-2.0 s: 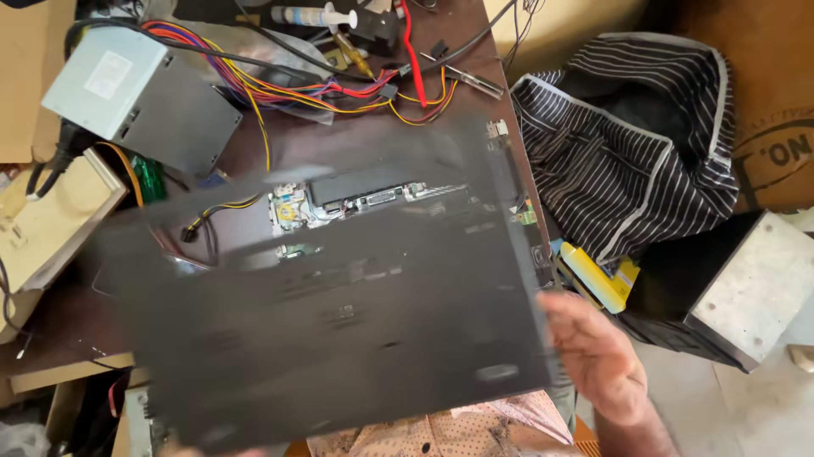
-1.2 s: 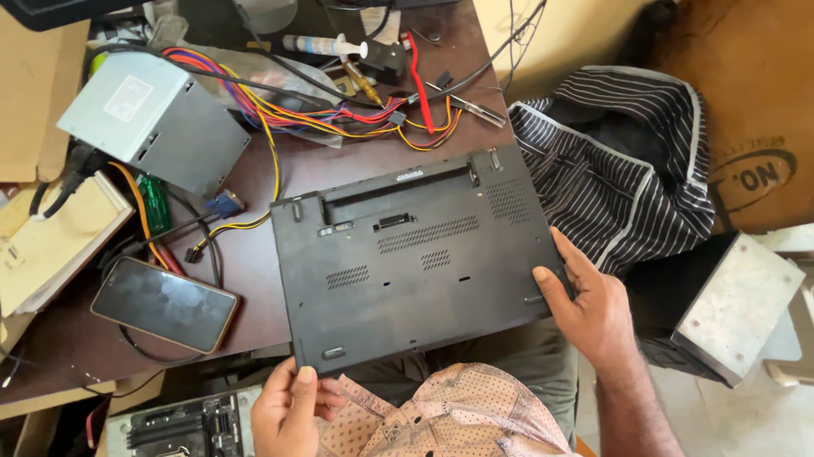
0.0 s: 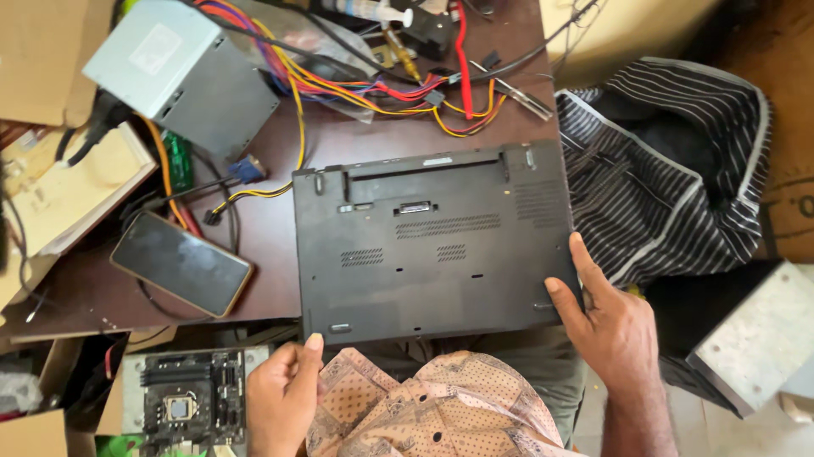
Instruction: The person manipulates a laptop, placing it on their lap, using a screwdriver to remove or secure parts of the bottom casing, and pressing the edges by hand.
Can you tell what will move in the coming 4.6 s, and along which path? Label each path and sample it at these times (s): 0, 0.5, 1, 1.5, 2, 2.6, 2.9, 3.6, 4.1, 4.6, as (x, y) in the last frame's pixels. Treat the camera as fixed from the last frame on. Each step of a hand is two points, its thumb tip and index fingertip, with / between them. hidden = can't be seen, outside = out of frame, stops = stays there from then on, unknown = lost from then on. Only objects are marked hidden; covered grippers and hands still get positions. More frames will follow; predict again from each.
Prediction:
black laptop with bottom cover: (432, 244) (406, 259) (379, 273) (369, 278) (385, 257) (469, 237) (473, 244) (479, 236) (479, 236) (515, 163)
left hand: (316, 341)/(320, 373) (285, 309)/(278, 325) (282, 220)/(230, 184) (276, 219)/(255, 199) (293, 196)/(275, 180) (284, 207)/(265, 180) (285, 208)/(264, 179) (306, 385)/(288, 372) (309, 419)/(294, 411) unknown
right hand: (549, 284)/(577, 238) (555, 290)/(583, 239) (557, 275)/(579, 233) (565, 288)/(581, 244) (549, 277)/(572, 233) (566, 275)/(575, 238) (565, 280)/(575, 237) (614, 316)/(604, 288) (584, 286)/(598, 268) (587, 267)/(588, 259)

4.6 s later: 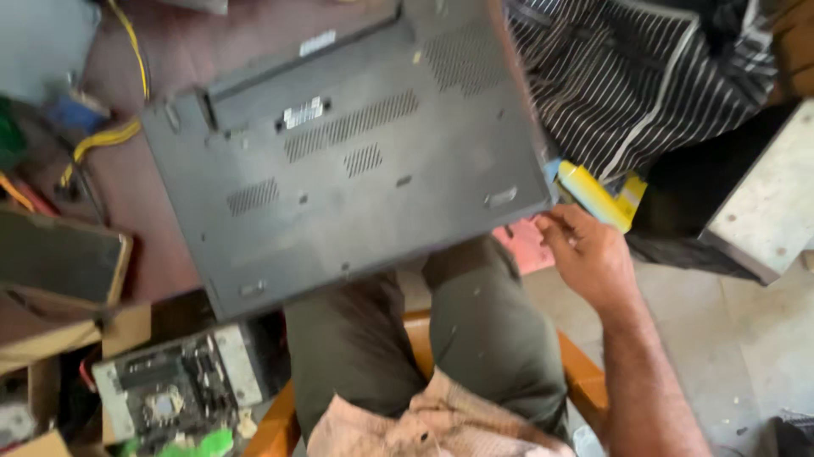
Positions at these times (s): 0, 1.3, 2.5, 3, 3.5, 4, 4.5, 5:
black laptop with bottom cover: (346, 152) outside outside outside outside outside outside outside
right hand: (547, 217)/(548, 206) (561, 352)/(530, 352) outside outside outside outside outside outside

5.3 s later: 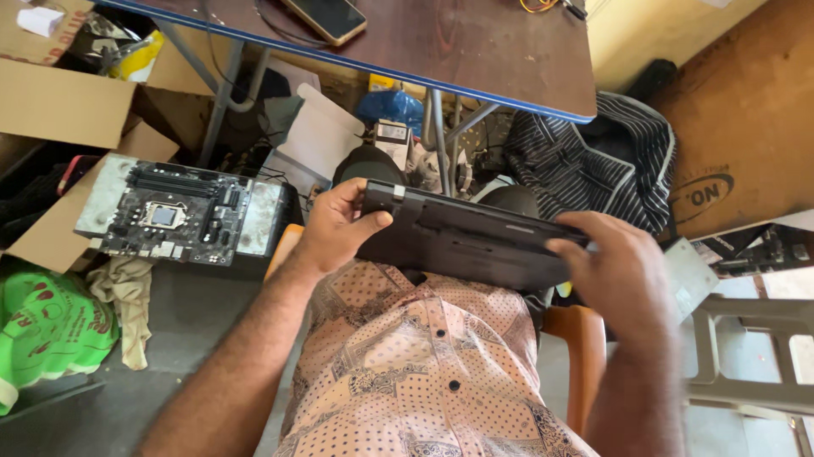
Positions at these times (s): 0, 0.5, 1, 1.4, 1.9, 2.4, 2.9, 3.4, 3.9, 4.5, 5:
black laptop with bottom cover: (464, 239) (468, 236) (462, 238) (465, 266) (460, 266) (449, 262) (474, 287) (434, 293) (441, 289) (450, 262) (454, 245)
left hand: (389, 219)/(390, 198) (373, 217)/(371, 199) (391, 217)/(385, 198) (360, 216)/(379, 219) (341, 221)/(356, 222) (346, 220)/(360, 224) (350, 233)/(362, 238) (343, 238)/(356, 242) (380, 264)/(382, 255) (379, 248)/(366, 244) (384, 238)/(356, 239)
right hand: (549, 243)/(562, 219) (590, 257)/(599, 234) (551, 264)/(552, 237) (624, 268)/(559, 274) (563, 326)/(583, 290) (539, 301)/(557, 276) (392, 284)/(376, 251) (455, 321)/(448, 277) (491, 353)/(476, 302) (526, 240)/(551, 235) (537, 203)/(547, 215)

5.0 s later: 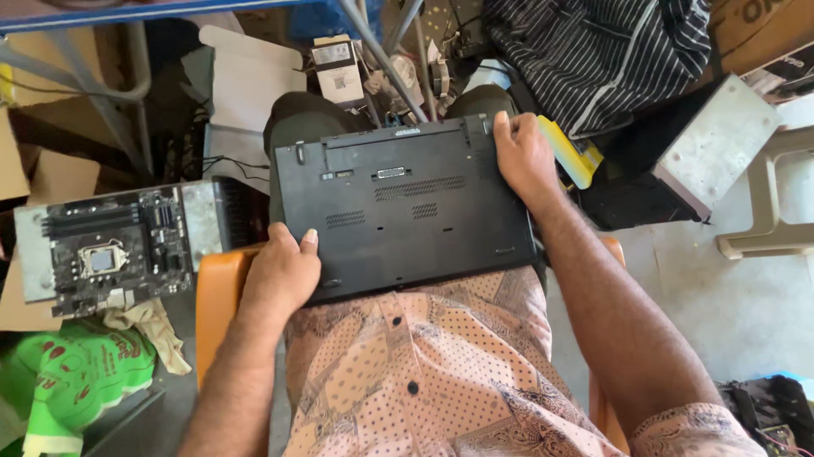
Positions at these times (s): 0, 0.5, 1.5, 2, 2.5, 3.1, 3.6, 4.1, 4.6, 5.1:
black laptop with bottom cover: (404, 208) (409, 205) (402, 197) (408, 206) (410, 215) (413, 224) (416, 217) (413, 210) (409, 229) (404, 218)
small screwdriver with black and clear handle: outside outside outside outside outside outside outside outside outside (555, 56)
left hand: (314, 232)/(288, 238) (312, 165)/(288, 169) (288, 158)/(289, 161) (297, 148)/(294, 160) (300, 157)/(297, 173) (305, 161)/(296, 176) (307, 159)/(298, 175) (316, 158)/(298, 169) (313, 178)/(302, 176) (309, 167)/(294, 162)
right hand: (499, 122)/(518, 129) (491, 108)/(509, 112) (498, 130)/(499, 136) (498, 147)/(492, 150) (499, 157)/(492, 160) (499, 157)/(506, 154) (510, 145)/(527, 135) outside outside (571, 53)/(590, 28)

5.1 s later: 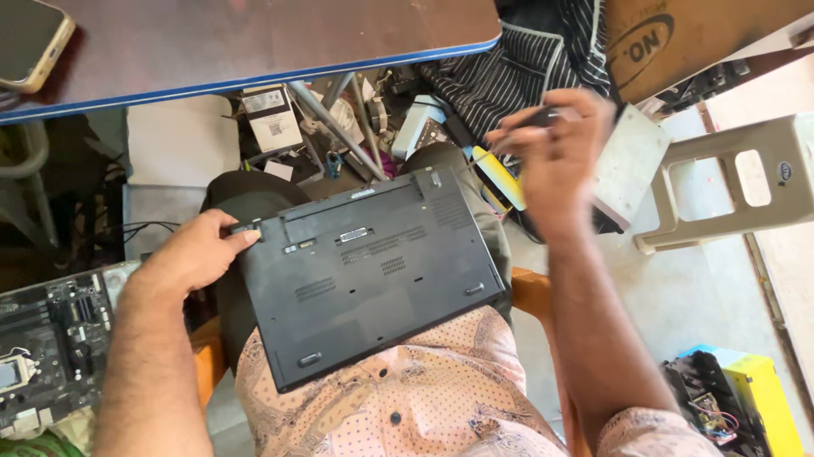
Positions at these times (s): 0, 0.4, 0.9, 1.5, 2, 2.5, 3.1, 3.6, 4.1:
small screwdriver with black and clear handle: (521, 128) (467, 140) (468, 135) (451, 138) (459, 140) (449, 138) (453, 133) stops
right hand: (535, 123)/(553, 102) (465, 142)/(486, 123) (463, 135)/(485, 115) (456, 130)/(474, 125) (462, 134)/(475, 121) (456, 127)/(476, 121) (461, 120)/(475, 112) (460, 121)/(467, 117) (470, 117)/(476, 114)

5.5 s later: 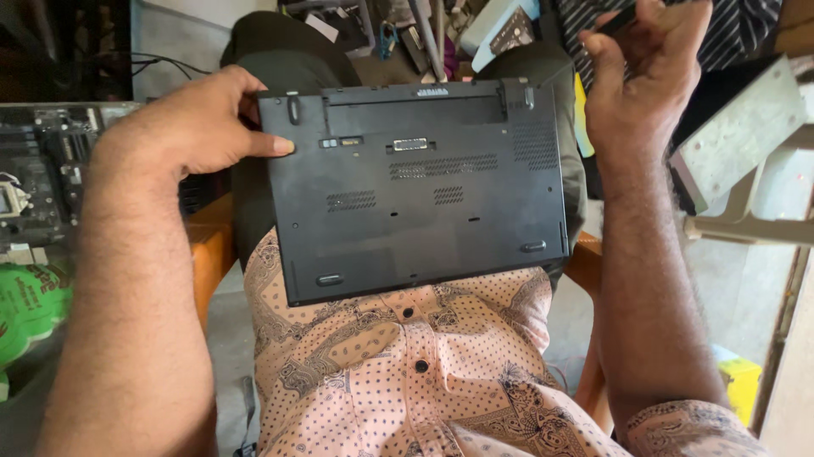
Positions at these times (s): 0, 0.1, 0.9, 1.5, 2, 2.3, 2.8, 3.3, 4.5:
black laptop with bottom cover: (415, 190) (415, 191) (403, 184) (402, 182) (401, 186) (399, 189) (402, 190) (397, 188) (412, 197)
small screwdriver with black and clear handle: (600, 32) (605, 32) (444, 51) (444, 56) (425, 58) (419, 60) (418, 60) (424, 62) (415, 69)
left hand: (285, 149)/(270, 98) (285, 151)/(270, 102) (286, 146)/(262, 97) (289, 143)/(262, 93) (282, 149)/(262, 99) (283, 154)/(263, 104) (284, 153)/(262, 102) (284, 150)/(261, 96) (389, 180)/(364, 121)
right hand: (599, 38)/(644, 15) (598, 41)/(641, 22) (445, 65)/(482, 18) (445, 69)/(486, 27) (414, 72)/(444, 31) (409, 69)/(437, 37) (421, 70)/(433, 40) (410, 70)/(446, 29) (424, 81)/(426, 50)

